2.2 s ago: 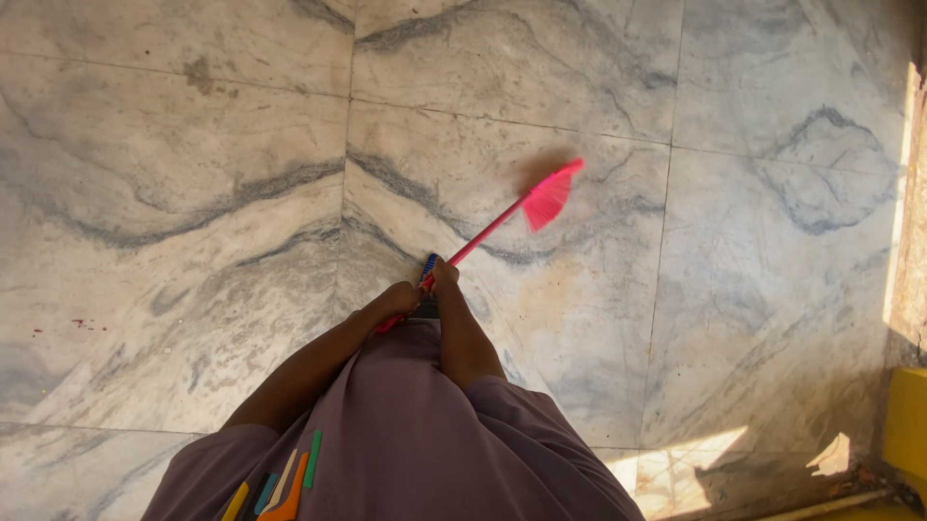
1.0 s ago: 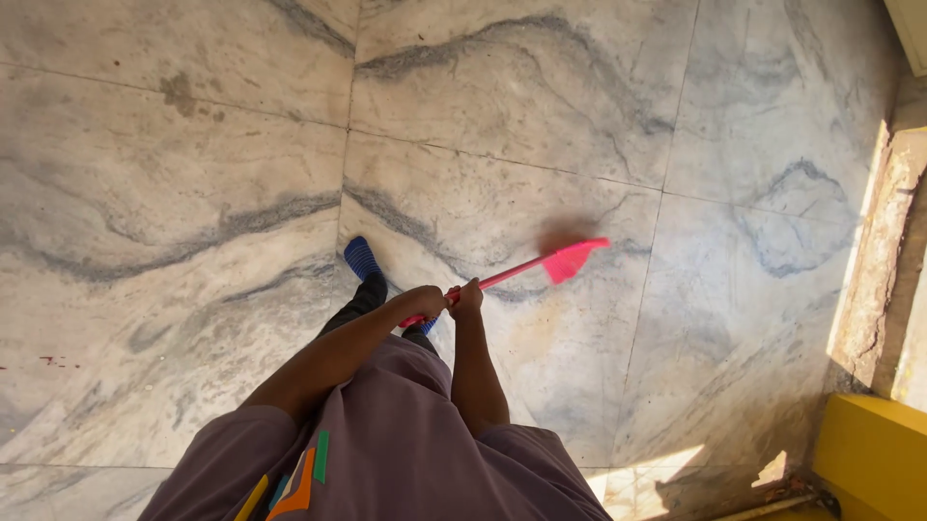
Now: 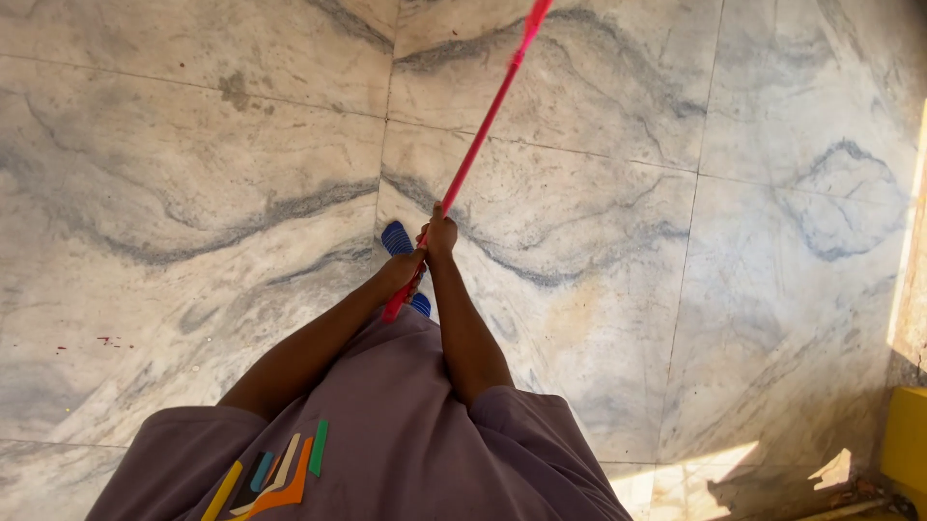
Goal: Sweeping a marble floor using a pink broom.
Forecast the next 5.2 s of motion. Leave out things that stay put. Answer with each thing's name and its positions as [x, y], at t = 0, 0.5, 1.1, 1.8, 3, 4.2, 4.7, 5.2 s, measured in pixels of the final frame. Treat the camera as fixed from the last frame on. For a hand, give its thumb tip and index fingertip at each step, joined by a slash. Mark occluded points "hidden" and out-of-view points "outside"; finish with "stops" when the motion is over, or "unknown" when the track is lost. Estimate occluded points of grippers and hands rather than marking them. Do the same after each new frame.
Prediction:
pink broom: [479, 136] [521, 305] [263, 175] [412, 205] [512, 98] outside outside outside
left hand: [422, 247]/[423, 272] [458, 322]/[435, 339] [217, 278]/[217, 307] [325, 238]/[306, 256] [431, 128]/[415, 138] outside [568, 27]/[557, 24] [462, 15]/[459, 24]
right hand: [439, 200]/[428, 221] [483, 301]/[472, 306] [238, 238]/[237, 251] [376, 220]/[373, 228] [464, 121]/[451, 135] outside [568, 11]/[564, 19] outside

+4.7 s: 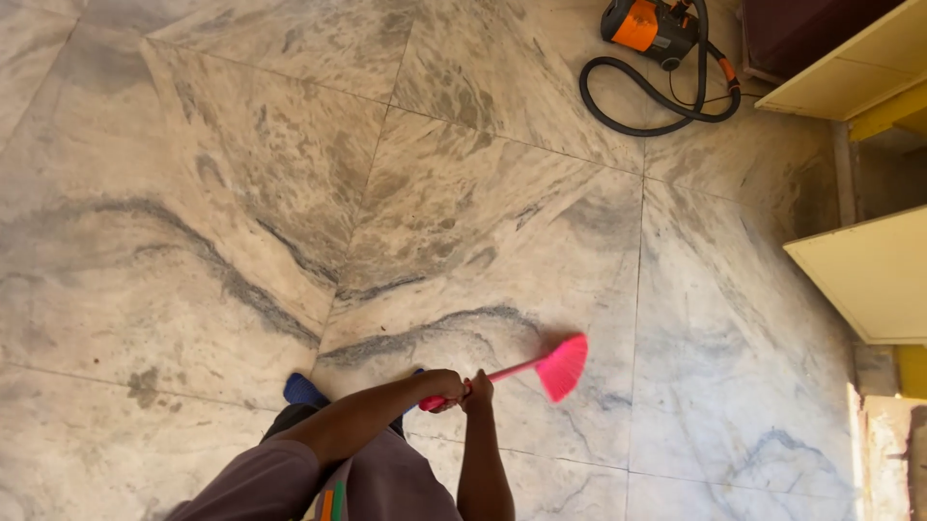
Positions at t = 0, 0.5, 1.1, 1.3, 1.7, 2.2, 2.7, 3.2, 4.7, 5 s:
pink broom: [510, 370] [357, 298] [468, 223] [541, 238] [527, 270] [366, 161] [486, 149] [486, 161] [501, 74] [433, 17]
left hand: [472, 404]/[459, 407] [368, 392]/[366, 395] [437, 322]/[431, 337] [475, 333]/[466, 343] [481, 327]/[472, 340] [406, 235]/[414, 246] [463, 222]/[463, 240] [479, 213]/[477, 229] [506, 119]/[509, 137] [483, 74]/[490, 89]
right hand: [481, 369]/[477, 375] [348, 338]/[349, 356] [441, 266]/[435, 285] [496, 281]/[486, 292] [484, 305]/[485, 314] [373, 223]/[379, 229] [462, 199]/[462, 212] [465, 198]/[467, 210] [488, 125]/[494, 130] [453, 72]/[463, 79]

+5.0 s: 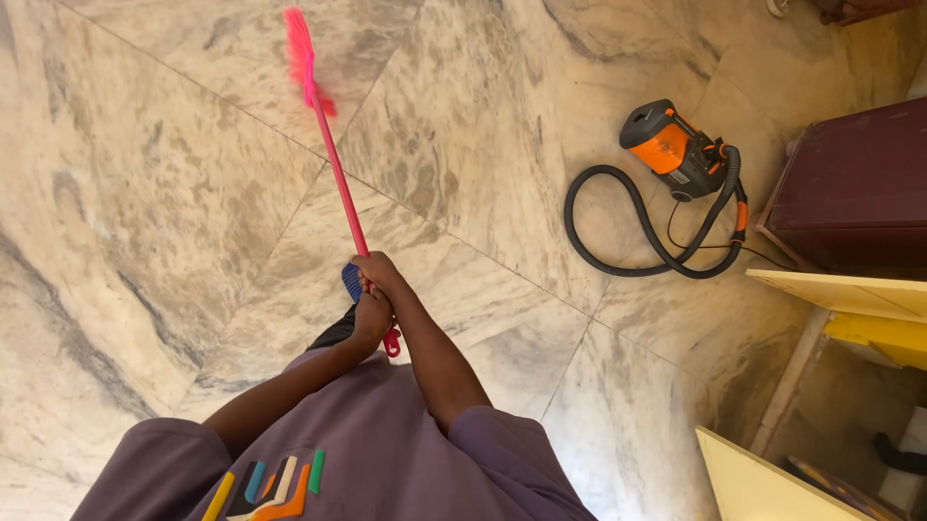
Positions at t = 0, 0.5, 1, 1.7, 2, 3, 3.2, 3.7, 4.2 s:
pink broom: [340, 178] [516, 191] [458, 158] [514, 84] [573, 129] [500, 42] [500, 83] outside [209, 32]
left hand: [379, 285]/[385, 301] [458, 274]/[458, 292] [450, 235]/[454, 257] [498, 189]/[500, 212] [526, 182]/[522, 206] [462, 135]/[469, 165] [462, 143]/[460, 159] [353, 77]/[373, 96] [338, 25]/[359, 23]
right hand: [350, 256]/[359, 269] [464, 237]/[459, 256] [436, 211]/[438, 223] [482, 162]/[484, 181] [521, 174]/[518, 180] [464, 113]/[462, 132] [466, 124]/[462, 134] [321, 57]/[337, 74] [281, 47]/[309, 48]

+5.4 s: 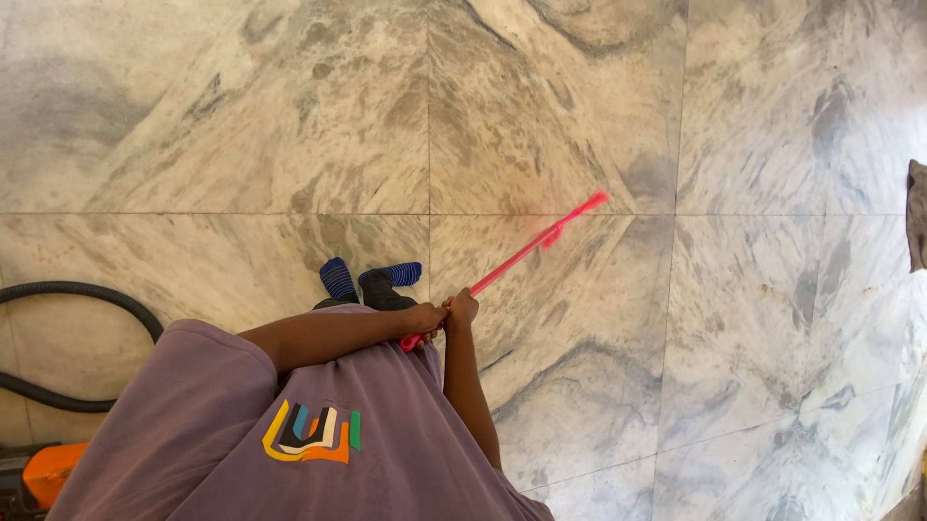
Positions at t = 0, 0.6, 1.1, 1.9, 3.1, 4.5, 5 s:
pink broom: [510, 262] [393, 126] [398, 74] [554, 64] [515, 30] outside outside
left hand: [450, 306]/[441, 326] [410, 217]/[419, 238] [423, 181]/[432, 199] [494, 133]/[490, 159] [441, 60]/[434, 77] outside outside
right hand: [469, 286]/[456, 298] [397, 181]/[393, 193] [403, 148]/[406, 160] [506, 114]/[498, 128] [461, 72]/[451, 86] outside outside

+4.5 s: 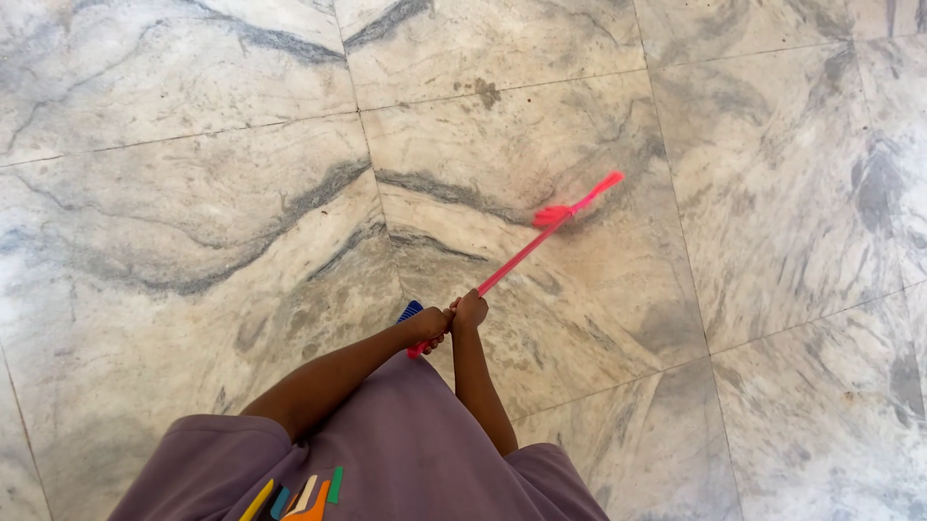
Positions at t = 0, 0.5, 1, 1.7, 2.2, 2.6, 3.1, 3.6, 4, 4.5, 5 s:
pink broom: [519, 256] [354, 119] [351, 147] [490, 113] [342, 28] [492, 60] [626, 108] outside outside outside outside
left hand: [452, 307]/[445, 332] [380, 257]/[392, 275] [366, 235]/[377, 251] [433, 194]/[429, 215] [385, 139]/[396, 155] [460, 139]/[459, 154] [542, 125]/[527, 146] [474, 46]/[470, 65] [488, 50]/[482, 76] outside/[524, 17] outside
right hand: [476, 289]/[463, 298] [366, 219]/[366, 228] [358, 217]/[356, 219] [452, 173]/[447, 178] [363, 108]/[359, 114] [459, 124]/[456, 127] [561, 133]/[554, 136] outside [494, 24]/[491, 28] [552, 17]/[544, 21] outside

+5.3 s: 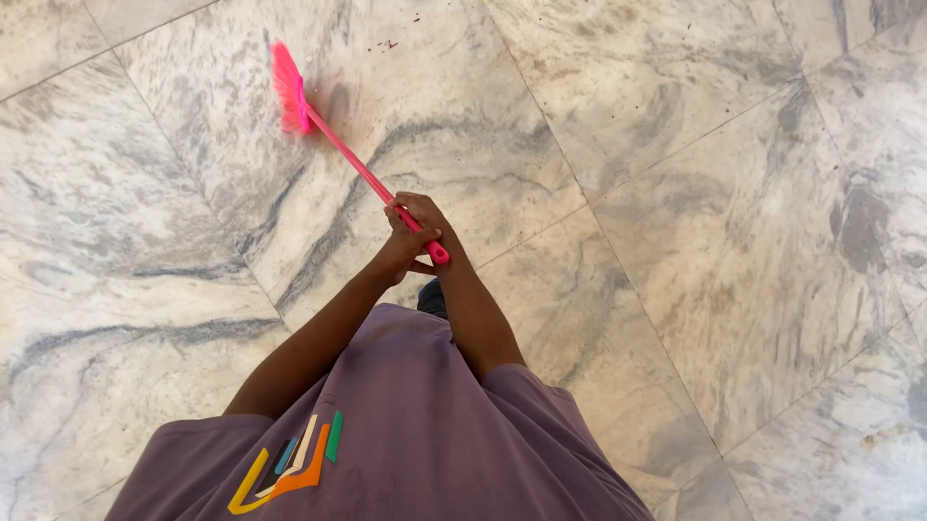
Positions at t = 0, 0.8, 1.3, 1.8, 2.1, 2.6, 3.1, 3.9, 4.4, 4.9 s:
pink broom: [353, 161] [606, 198] [574, 89] [551, 28] [637, 51] outside outside outside outside [862, 40]
left hand: [435, 229]/[421, 213] [582, 252]/[581, 228] [574, 173]/[549, 152] [581, 100]/[564, 103] [630, 103]/[621, 110] [623, 3]/[619, 3] outside outside outside [836, 34]/[819, 34]
right hand: [393, 201]/[393, 204] [573, 223]/[568, 228] [560, 122]/[561, 113] [544, 85]/[539, 85] [613, 104]/[609, 106] [617, 5]/[601, 19] outside [782, 1]/[779, 22] outside [813, 51]/[807, 60]

